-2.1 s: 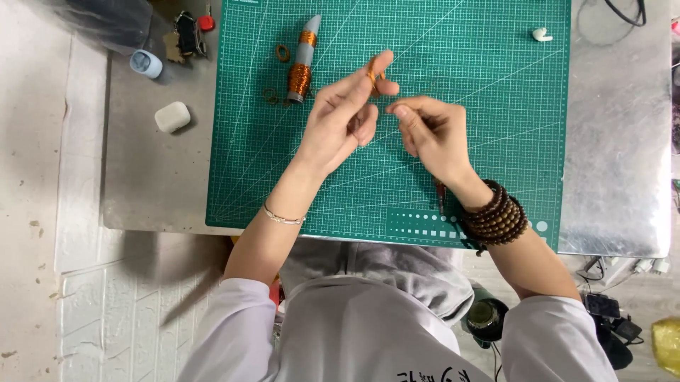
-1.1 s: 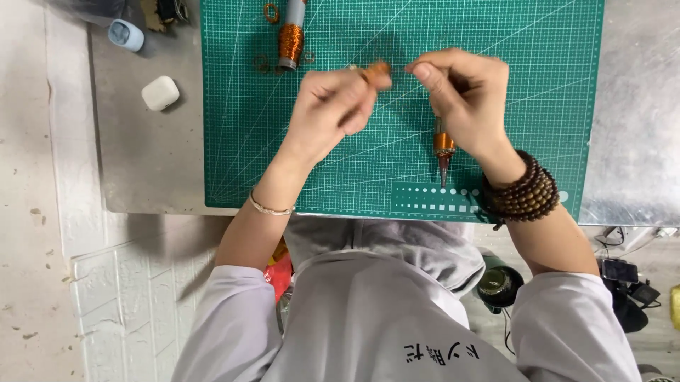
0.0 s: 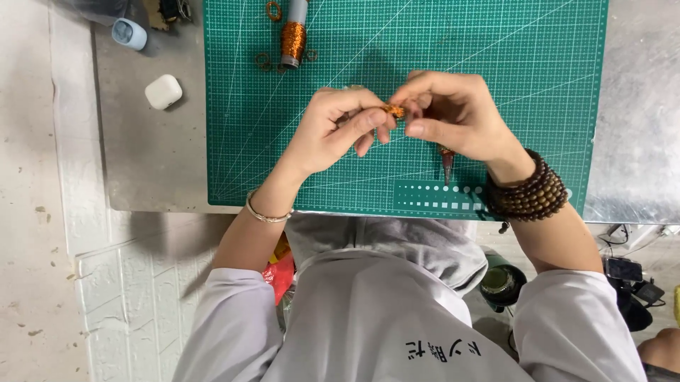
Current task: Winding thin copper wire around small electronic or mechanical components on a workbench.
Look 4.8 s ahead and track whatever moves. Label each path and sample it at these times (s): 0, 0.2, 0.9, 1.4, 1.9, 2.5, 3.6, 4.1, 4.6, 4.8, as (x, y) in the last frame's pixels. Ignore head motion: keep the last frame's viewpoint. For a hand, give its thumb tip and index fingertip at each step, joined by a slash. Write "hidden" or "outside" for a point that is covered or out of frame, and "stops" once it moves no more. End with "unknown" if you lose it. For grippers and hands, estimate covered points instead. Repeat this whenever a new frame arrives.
small copper wire coil: (394, 110) (397, 108) (394, 121) (402, 132) (387, 99) (368, 60) (384, 90) (362, 36) (389, 94) (391, 88)
left hand: (383, 115)/(392, 127) (387, 109)/(393, 119) (386, 111)/(389, 141) (394, 130)/(402, 151) (373, 100)/(401, 96) (367, 91)/(380, 55) (372, 99)/(389, 101) (366, 63)/(370, 33) (372, 93)/(393, 102) (373, 81)/(391, 95)
right hand: (407, 128)/(392, 103) (390, 128)/(390, 120) (399, 122)/(394, 135) (408, 124)/(403, 150) (417, 85)/(408, 90) (401, 103)/(400, 103) (400, 77)/(397, 81) (383, 110)/(378, 109) (406, 83)/(388, 76) (411, 85)/(389, 76)

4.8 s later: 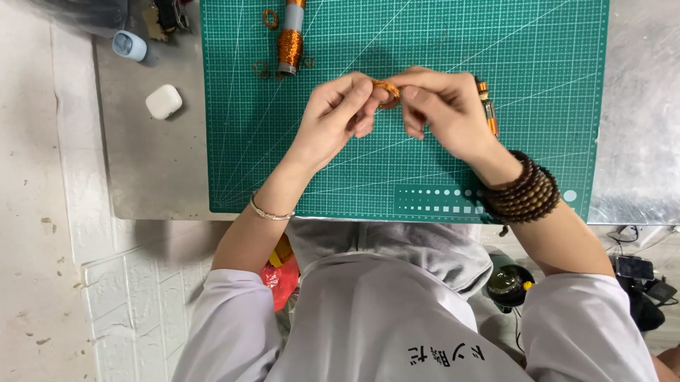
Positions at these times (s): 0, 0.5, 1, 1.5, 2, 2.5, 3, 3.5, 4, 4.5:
small copper wire coil: (387, 92) (386, 102) (355, 56) (272, 35) (225, 34) (280, 85) (352, 100) (359, 98) (348, 109) (379, 100)
left hand: (367, 86)/(387, 99) (375, 92)/(382, 115) (353, 70)/(360, 52) (277, 56)/(281, 31) (250, 58)/(231, 27) (292, 104)/(290, 89) (353, 118)/(363, 106) (350, 122)/(368, 113) (354, 130)/(360, 116) (367, 106)/(381, 101)
right hand: (407, 88)/(384, 80) (386, 115)/(385, 107) (384, 127)/(384, 134) (410, 96)/(406, 89) (442, 90)/(441, 105) outside (373, 103)/(358, 78) (378, 115)/(371, 125) (461, 39)/(457, 16) (390, 102)/(380, 94)

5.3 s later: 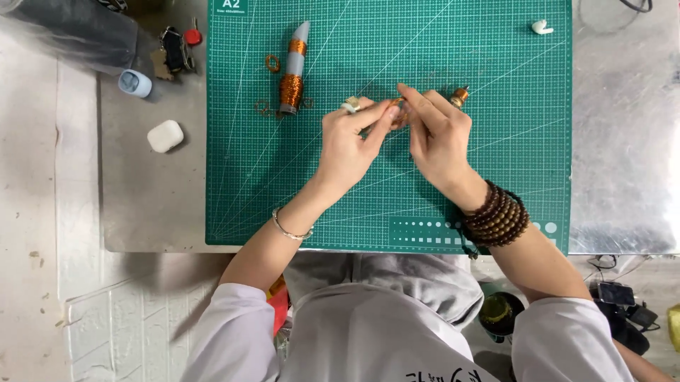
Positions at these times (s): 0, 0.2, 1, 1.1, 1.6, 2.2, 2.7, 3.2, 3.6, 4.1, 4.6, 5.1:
small copper wire coil: (397, 108) (390, 123) (392, 114) (392, 113) (393, 107) (391, 127) (386, 123) (382, 127) (376, 115) (385, 113) (389, 128) (395, 143)
left hand: (390, 110)/(397, 102) (385, 115)/(389, 110) (379, 111)/(383, 105) (377, 111)/(380, 109) (389, 117)/(402, 116) (381, 119)/(386, 111) (379, 117)/(389, 97) (380, 119)/(393, 104) (369, 109)/(379, 93) (376, 112)/(381, 92) (374, 122)/(388, 135) (387, 141)/(394, 156)
right hand: (413, 103)/(400, 86) (401, 110)/(382, 100) (390, 113)/(378, 102) (384, 115)/(375, 102) (402, 108)/(396, 93) (390, 121)/(382, 106) (405, 110)/(396, 103) (408, 113)/(400, 109) (376, 150)/(388, 127) (387, 126)/(393, 114) (395, 139)/(394, 137) (401, 139)/(411, 158)

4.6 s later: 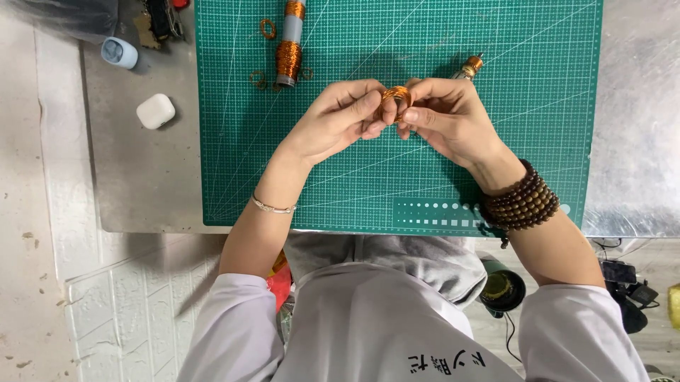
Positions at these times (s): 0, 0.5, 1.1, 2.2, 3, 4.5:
small copper wire coil: (396, 102) (403, 120) (398, 105) (402, 104) (377, 98) (361, 71)
left hand: (381, 95)/(395, 111) (394, 118)/(402, 134) (383, 87)/(396, 114) (389, 101)/(391, 128) (359, 90)/(383, 123) (350, 82)/(378, 47)
right hand: (402, 115)/(401, 113) (409, 115)/(420, 136) (394, 124)/(397, 120) (404, 107)/(401, 84) (426, 80)/(416, 87) (401, 107)/(396, 99)

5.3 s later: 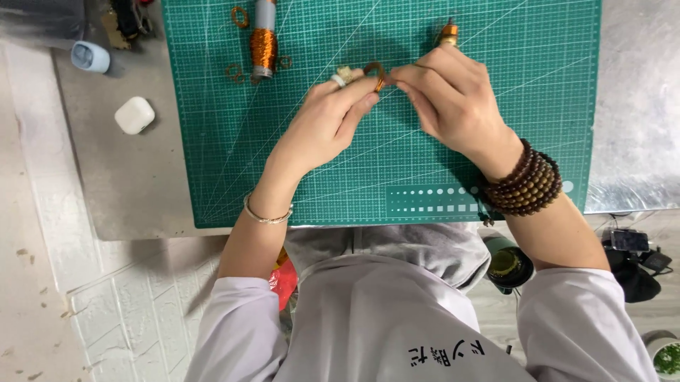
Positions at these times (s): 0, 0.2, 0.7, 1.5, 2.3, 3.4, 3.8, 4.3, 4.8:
small copper wire coil: (374, 77) (385, 92) (305, 40) (365, 84) (375, 83) (366, 75) (355, 67) (338, 61) (341, 62)
motor armature with copper windings and steel shaft: (446, 51) (446, 51) (446, 51) (446, 51) (446, 51) (446, 51) (446, 51) (446, 51) (340, 30)
left hand: (376, 96)/(380, 97) (378, 104)/(400, 112) (305, 55)/(320, 15) (356, 99)/(386, 109) (377, 96)/(383, 109) (375, 93)/(369, 96) (349, 75)/(362, 101) (328, 71)/(349, 96) (328, 79)/(354, 100)
right hand: (403, 80)/(396, 75) (411, 69)/(406, 65) (373, 97)/(368, 94) (405, 72)/(400, 69) (402, 80)/(396, 73) (387, 90)/(387, 88) (408, 72)/(400, 65) (390, 90)/(384, 92) (414, 54)/(401, 73)

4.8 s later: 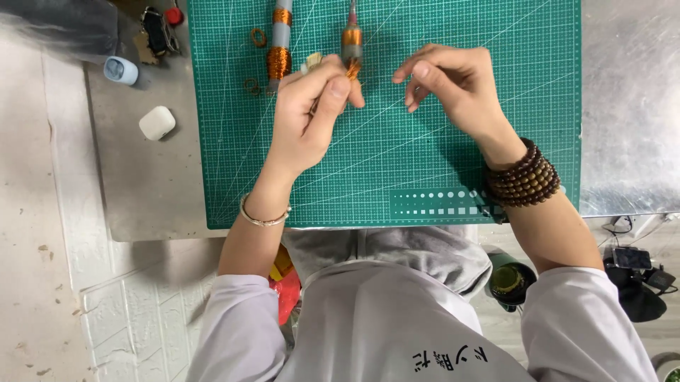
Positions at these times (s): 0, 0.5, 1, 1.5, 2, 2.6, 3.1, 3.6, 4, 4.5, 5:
small copper wire coil: (353, 70) (364, 45) (330, 122) (260, 10) (364, 109) (308, 38) (334, 91) (336, 85) (330, 101) (332, 85) (350, 120)
motor armature with copper windings and steel shaft: (352, 45) (278, 33) (327, 29) stops
left hand: (343, 83)/(363, 105) (339, 70)/(367, 104) (312, 125)/(341, 152) (250, 31)/outside (362, 122)/(383, 117) (325, 51)/(334, 28) (322, 103)/(357, 118) (344, 103)/(353, 78) (326, 119)/(356, 119) (342, 101)/(350, 85) (339, 133)/(361, 143)
right hand: (415, 68)/(403, 85) (374, 73)/(363, 33) (384, 70)/(376, 72) (367, 100)/(363, 103) (400, 73)/(394, 72) (360, 120)/(354, 118) (382, 89)/(376, 103) (365, 125)/(364, 129) (367, 108)/(365, 115) (354, 143)/(352, 145) (358, 129)/(348, 111)

